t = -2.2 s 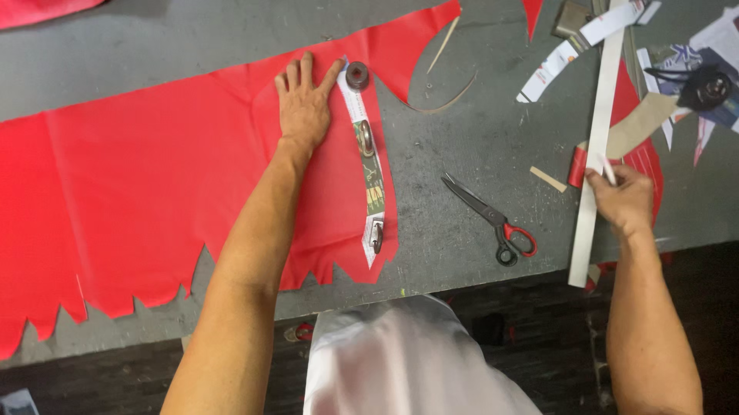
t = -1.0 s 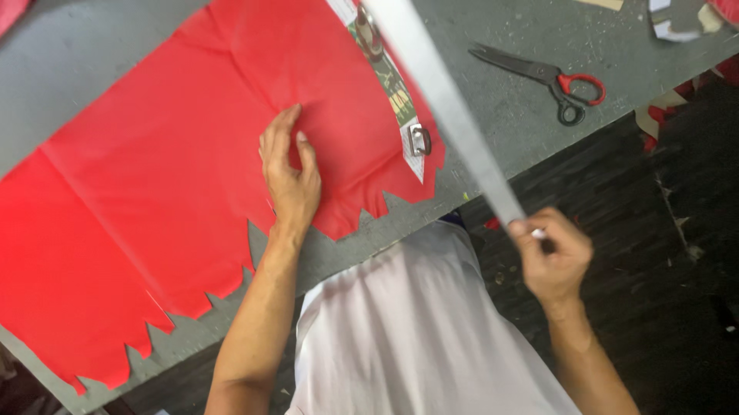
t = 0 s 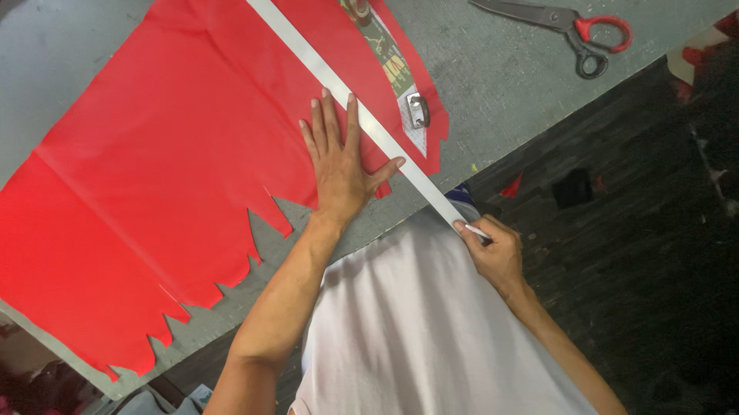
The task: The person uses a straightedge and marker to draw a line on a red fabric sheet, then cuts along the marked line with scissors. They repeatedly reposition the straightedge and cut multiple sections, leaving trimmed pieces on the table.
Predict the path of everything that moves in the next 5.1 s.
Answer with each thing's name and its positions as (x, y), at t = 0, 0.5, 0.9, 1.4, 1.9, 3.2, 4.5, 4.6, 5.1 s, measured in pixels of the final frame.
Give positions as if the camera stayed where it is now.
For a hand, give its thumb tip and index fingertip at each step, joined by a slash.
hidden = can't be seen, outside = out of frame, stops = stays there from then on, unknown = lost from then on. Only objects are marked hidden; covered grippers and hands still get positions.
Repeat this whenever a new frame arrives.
long metal ruler: (335, 86) (330, 85) (330, 84) (332, 85) (330, 90) (326, 98) (301, 76) (320, 71) outside
white marker pen: (478, 232) (476, 231) (476, 229) (477, 231) (494, 195) (445, 197) (470, 219) (475, 216) (620, 138)
left hand: (406, 165)/(349, 95) (408, 169)/(345, 97) (409, 170)/(347, 96) (407, 172)/(345, 97) (406, 172)/(344, 99) (406, 173)/(342, 101) (405, 175)/(341, 107) (393, 155)/(331, 102) (363, 130)/(336, 95)
right hand: (459, 225)/(466, 230) (456, 224)/(463, 230) (457, 225)/(462, 232) (455, 225)/(461, 230) (493, 212)/(497, 182) (456, 210)/(455, 189) (483, 239)/(479, 221) (486, 239)/(481, 224) (629, 170)/(629, 152)

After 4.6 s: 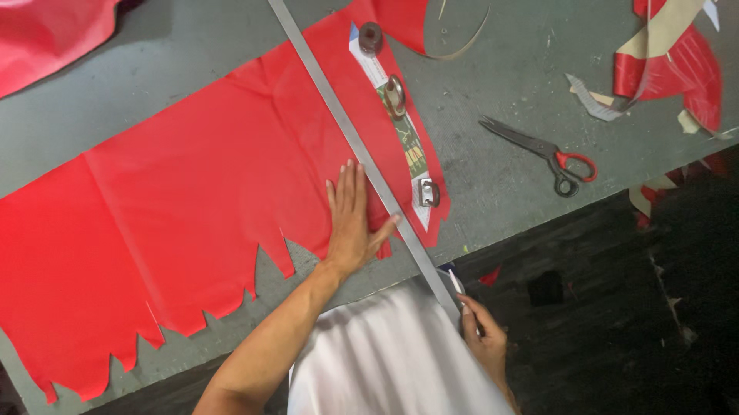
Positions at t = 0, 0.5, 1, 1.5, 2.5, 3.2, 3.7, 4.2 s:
long metal ruler: (356, 143) (460, 112) (607, 65) (578, 80) stops
white marker pen: (458, 287) (581, 245) (645, 108) (577, 93) (567, 84) hidden hidden hidden
scissors with red and black handles: (546, 150) (546, 150) (546, 150) (546, 150) (508, 269) (470, 273) stops
left hand: (399, 220)/(357, 168) (378, 195)/(363, 164) (383, 203)/(369, 178) (411, 228)/(407, 215) (408, 224)/(416, 206) (408, 224)/(414, 209) stops
right hand: (464, 312)/(462, 297) (589, 273)/(589, 258) (645, 142)/(643, 125) (599, 117)/(599, 97) (514, 325)/(506, 299) (472, 327)/(474, 301) (468, 326)/(470, 301) (465, 326)/(469, 303)

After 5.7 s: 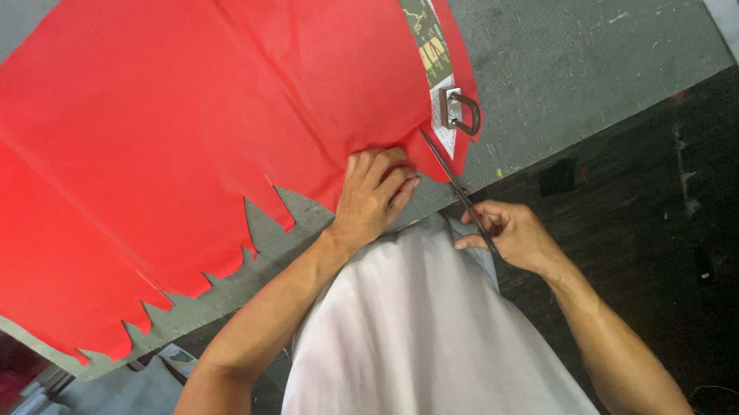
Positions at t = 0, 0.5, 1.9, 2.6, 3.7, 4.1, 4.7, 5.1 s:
scissors with red and black handles: (460, 193) (456, 195) (473, 235) (536, 112) (508, 73) stops
left hand: (417, 182)/(412, 174) (419, 181)/(414, 170) (427, 163)/(438, 149) (399, 159)/(409, 141) outside outside outside outside
right hand: (459, 247)/(465, 225) (457, 252)/(461, 231) (436, 277)/(451, 254) (530, 172)/(546, 133) (472, 8)/outside outside outside outside

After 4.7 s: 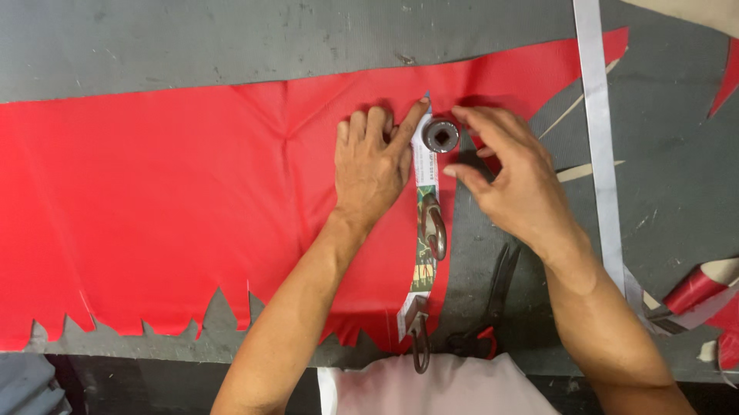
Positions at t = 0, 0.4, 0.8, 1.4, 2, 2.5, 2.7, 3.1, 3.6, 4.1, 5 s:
large padlock with silver shackle: (432, 227) (432, 227) (432, 227) (432, 227) (432, 227) (432, 227) (432, 227) (432, 227) (432, 227) (432, 227) (476, 290)
small padlock with dark shackle: (418, 329) (418, 329) (418, 329) (418, 329) (446, 336) (448, 326) (450, 324) (450, 318) (451, 310) stops
curved printed paper template: (425, 244) (425, 244) (425, 244) (425, 244) (425, 244) (425, 244) (425, 244) (457, 254) (457, 242) (462, 236) (462, 236)
left hand: (398, 137)/(423, 95) (402, 140)/(423, 96) (395, 155)/(414, 115) (409, 341)/(429, 313) (436, 352)/(452, 304) (435, 350)/(448, 298) (434, 350)/(447, 299) (431, 353)/(451, 301) (423, 351)/(448, 295) (422, 333)/(450, 293) (419, 325)/(448, 294)
right hand: (446, 172)/(454, 107) (438, 174)/(448, 106) (436, 193)/(446, 133) (464, 362)/(465, 312) (432, 351)/(447, 316) (435, 347)/(447, 313) (436, 348)/(448, 313) (436, 347)/(447, 313) (431, 346)/(444, 309) (491, 286)/(504, 248) (467, 323)/(468, 280)

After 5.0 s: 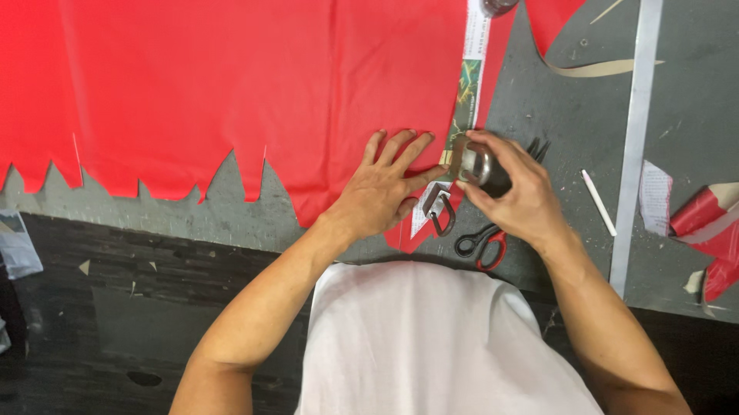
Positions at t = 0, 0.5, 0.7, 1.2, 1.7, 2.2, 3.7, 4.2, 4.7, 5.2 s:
scissors with red and black handles: (497, 226) (497, 226) (497, 226) (497, 226) (497, 226) (497, 226) (549, 243) (415, 314) (383, 303) (386, 299)
round metal socket weight: (498, 5) (498, 5) (498, 5) outside outside (492, 15) hidden hidden hidden hidden
large padlock with silver shackle: (472, 163) (470, 108) (471, 110) (471, 110) (471, 110) (471, 110) (471, 110) (471, 110) hidden hidden
left hand: (411, 205)/(445, 168) (409, 203)/(443, 164) (412, 201)/(444, 162) (415, 91)/(462, 57) (441, 21)/outside outside (417, 226)/(434, 225) (433, 260)/(451, 248) (427, 261)/(446, 246) (427, 257)/(446, 242)
right hand: (463, 185)/(474, 132) (460, 139)/(475, 76) (504, 112)/(514, 50) (501, 4)/outside (536, 8)/outside (474, 48)/outside (484, 258)/(517, 242) (375, 351)/(390, 321) (333, 327)/(345, 309) (333, 315)/(348, 301)

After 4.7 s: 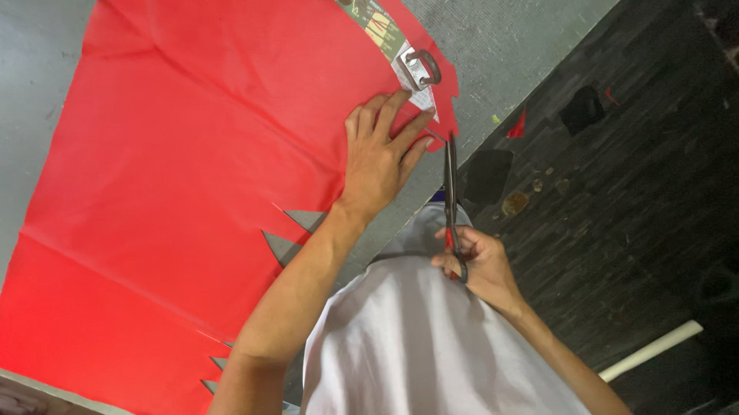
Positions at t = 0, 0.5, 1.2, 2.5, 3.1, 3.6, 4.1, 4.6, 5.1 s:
scissors with red and black handles: (450, 207) (445, 203) (444, 204) (445, 202) (445, 200) (447, 199) (450, 192) (455, 179) (458, 169)
right hand: (433, 262)/(437, 239) (420, 254)/(429, 232) (418, 252)/(428, 232) (418, 250)/(429, 230) (417, 249)/(429, 232) (419, 246)/(432, 230) (423, 241)/(437, 224) (432, 232)/(445, 216) (436, 224)/(450, 205)

